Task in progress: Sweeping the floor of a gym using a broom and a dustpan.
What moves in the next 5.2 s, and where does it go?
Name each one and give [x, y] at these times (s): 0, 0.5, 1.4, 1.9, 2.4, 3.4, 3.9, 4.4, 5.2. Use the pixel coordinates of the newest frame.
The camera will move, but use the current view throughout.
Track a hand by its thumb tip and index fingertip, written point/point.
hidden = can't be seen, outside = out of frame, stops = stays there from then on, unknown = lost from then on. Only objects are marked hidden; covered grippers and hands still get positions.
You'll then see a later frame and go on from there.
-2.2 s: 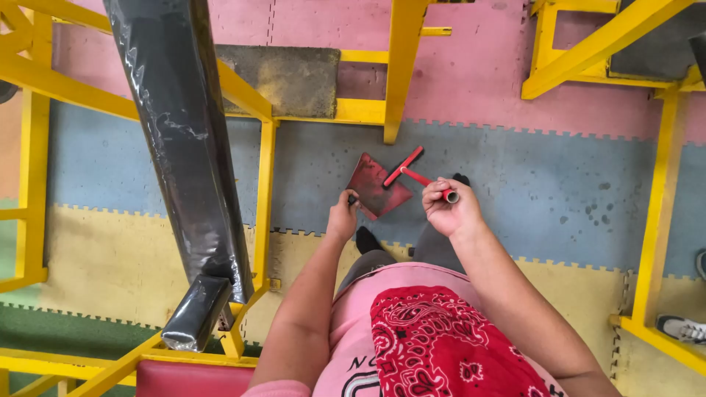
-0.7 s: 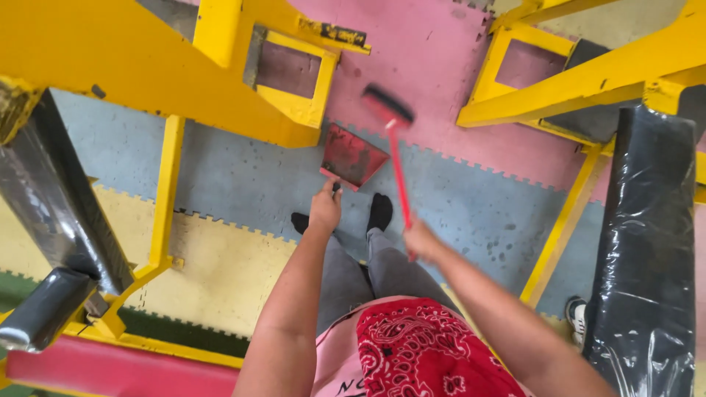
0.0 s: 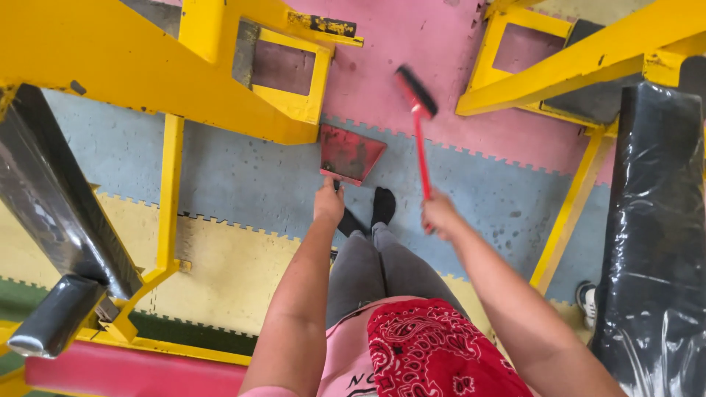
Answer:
red broom with black bristles: [421, 149] [413, 182] [346, 189] [440, 90] [457, 60] [412, 55] [439, 61] outside outside
red long-handled dustpan: [349, 154] [341, 168] [329, 185] [364, 130] [382, 78] [375, 71] [370, 82] [363, 70] [347, 35]
left hand: [342, 187]/[337, 179] [312, 196]/[312, 188] [306, 202]/[309, 193] [335, 155]/[332, 148] [376, 123]/[370, 113] [388, 138]/[369, 103] [372, 125]/[366, 112] [350, 110]/[348, 100] [370, 94]/[360, 85]
right hand: [425, 206]/[421, 196] [438, 257]/[435, 237] [380, 257]/[373, 243] [460, 149]/[451, 146] [476, 123]/[474, 121] [467, 117]/[457, 92] [498, 102]/[481, 97] [462, 58]/[452, 46] outside

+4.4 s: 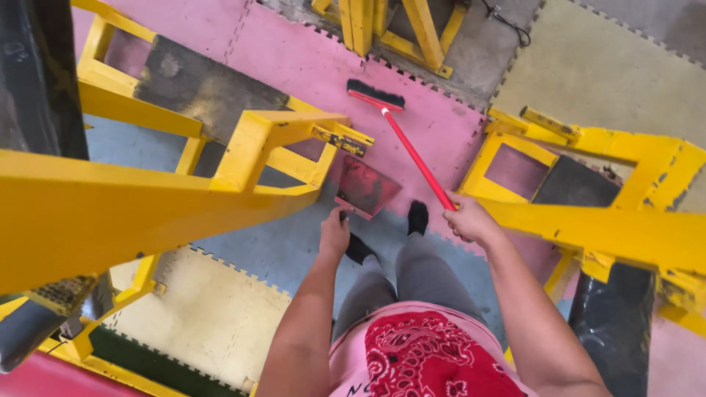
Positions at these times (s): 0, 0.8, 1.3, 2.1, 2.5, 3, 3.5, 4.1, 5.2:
red broom with black bristles: [410, 149] [346, 70] [400, 123] [409, 249] [455, 192] [407, 253] [394, 234] [407, 270] [455, 275]
red long-handled dustpan: [365, 187] [358, 155] [363, 176] [365, 234] [369, 243] [360, 245] [335, 263] [349, 270] [375, 297]
left hand: [347, 217]/[347, 209] [367, 209]/[359, 199] [363, 223]/[359, 213] [356, 261]/[354, 254] [354, 269]/[352, 264] [345, 269]/[343, 263] [325, 291]/[322, 286] [328, 304]/[322, 299] [356, 331]/[351, 325]
right hand: [444, 212]/[439, 197] [398, 99]/[386, 87] [452, 166]/[449, 156] [478, 303]/[469, 292] [470, 241]/[465, 241] [474, 295]/[462, 279] [424, 280]/[421, 270] [473, 319]/[478, 319] [520, 329]/[516, 325]

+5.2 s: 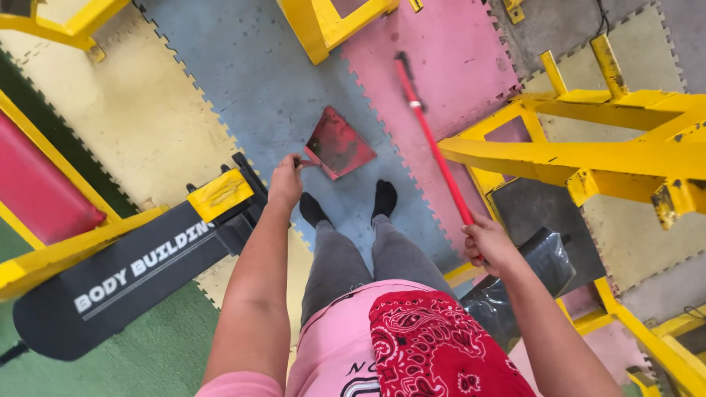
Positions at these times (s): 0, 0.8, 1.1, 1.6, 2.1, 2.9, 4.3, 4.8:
red broom with black bristles: [435, 150] [378, 190] [326, 196] [277, 182] [284, 139] [340, 205] [330, 73] [349, 194]
red long-handled dustpan: [338, 144] [302, 154] [294, 149] [263, 160] [252, 173] [227, 165] [294, 189] [306, 195]
left hand: [299, 166]/[298, 158] [274, 169]/[276, 164] [293, 179]/[292, 172] [238, 178]/[236, 171] [225, 207]/[219, 203] [227, 228]/[219, 228] [277, 233]/[271, 231] [303, 223]/[294, 218]
right hand: [464, 227]/[460, 223] [391, 263]/[390, 246] [325, 250]/[326, 250] [316, 259]/[314, 238] [346, 180]/[348, 183] [404, 188]/[406, 191] [396, 57]/[386, 49] [409, 198]/[405, 195]

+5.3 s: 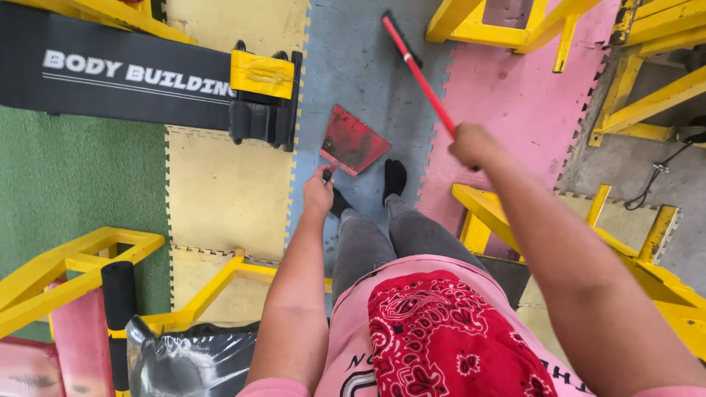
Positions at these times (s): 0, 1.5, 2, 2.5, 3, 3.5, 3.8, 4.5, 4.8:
red broom with black bristles: [427, 89] [400, 124] [366, 164] [422, 212] [350, 207] [384, 234] [457, 249] [601, 234] [644, 199]
red long-handled dustpan: [352, 141] [324, 142] [326, 143] [325, 156] [333, 157] [350, 178] [396, 183] [518, 172] [562, 157]
left hand: [332, 179]/[327, 166] [295, 179]/[290, 172] [305, 172]/[304, 163] [285, 168]/[286, 161] [308, 174]/[307, 164] [316, 168]/[315, 161] [362, 173]/[360, 165] [497, 155]/[493, 149] [552, 135]/[550, 128]
right hand: [453, 148]/[457, 144] [483, 160]/[468, 146] [391, 223]/[392, 201] [428, 294]/[435, 272] [339, 266]/[344, 246] [386, 295]/[389, 303] [449, 287]/[446, 290] [588, 271]/[585, 278] [624, 228]/[619, 236]

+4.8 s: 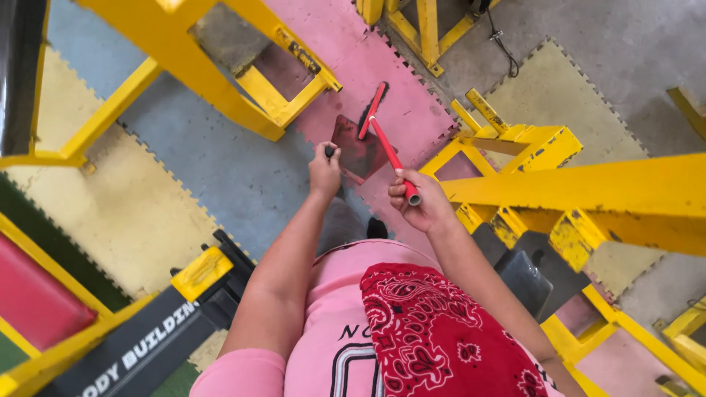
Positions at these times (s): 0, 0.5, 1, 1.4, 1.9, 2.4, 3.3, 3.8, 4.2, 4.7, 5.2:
red broom with black bristles: [387, 147] [398, 81] [373, 22] outside [356, 0] [378, 89] [339, 233] [317, 353] [305, 385] [316, 303] [304, 319]
red long-handled dustpan: [360, 151] [364, 87] [350, 64] [338, 50] [341, 49] [346, 71] [353, 178] [353, 252] [355, 279] [352, 281] [364, 276]
left hand: [337, 149]/[333, 148] [355, 102]/[353, 96] [350, 86]/[346, 80] [343, 83]/[339, 80] [345, 86]/[339, 80] [342, 100]/[339, 96] [326, 155]/[330, 152] [339, 218]/[344, 217] [347, 251]/[351, 253] [352, 258]/[356, 261] [359, 248]/[362, 252]
right hand: [401, 170]/[404, 177] [402, 115]/[402, 122] [388, 71]/[385, 74] [364, 4]/outside [397, 42]/[393, 35] [397, 136]/[398, 134] [282, 306]/[280, 303] [249, 383]/[258, 373] [271, 371]/[272, 367] [241, 308]/[256, 305] [264, 298]/[270, 297]

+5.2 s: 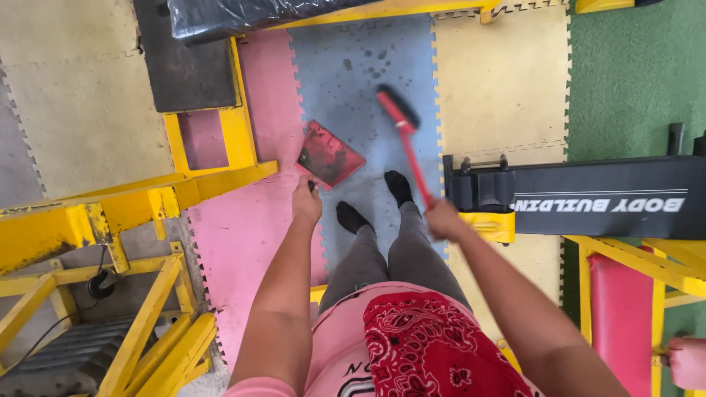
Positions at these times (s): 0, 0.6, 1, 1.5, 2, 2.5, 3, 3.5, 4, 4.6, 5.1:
red broom with black bristles: [413, 160] [323, 114] [276, 64] [329, 100] [295, 86] [350, 175] [463, 141] [627, 108] [587, 94] [620, 115] [504, 95]
red long-handled dustpan: [329, 156] [292, 157] [284, 134] [286, 132] [292, 137] [299, 158] [370, 134] [488, 77] [548, 45] [545, 47] [516, 39]
left hand: [314, 187]/[314, 181] [285, 200]/[279, 195] [290, 181]/[285, 175] [292, 175]/[286, 170] [296, 178]/[286, 174] [285, 185]/[281, 182] [342, 151]/[342, 146] [442, 82]/[442, 77] [509, 55]/[510, 50] [513, 37]/[514, 31] [487, 37]/[489, 33]
right hand: [427, 213]/[424, 204] [386, 166]/[378, 141] [321, 105]/[313, 83] [396, 97]/[381, 90] [358, 122]/[340, 100] [407, 213]/[406, 215] [473, 200]/[476, 203] [601, 153]/[599, 155] [547, 151]/[570, 136] [598, 181]/[592, 176] [457, 131]/[475, 130]

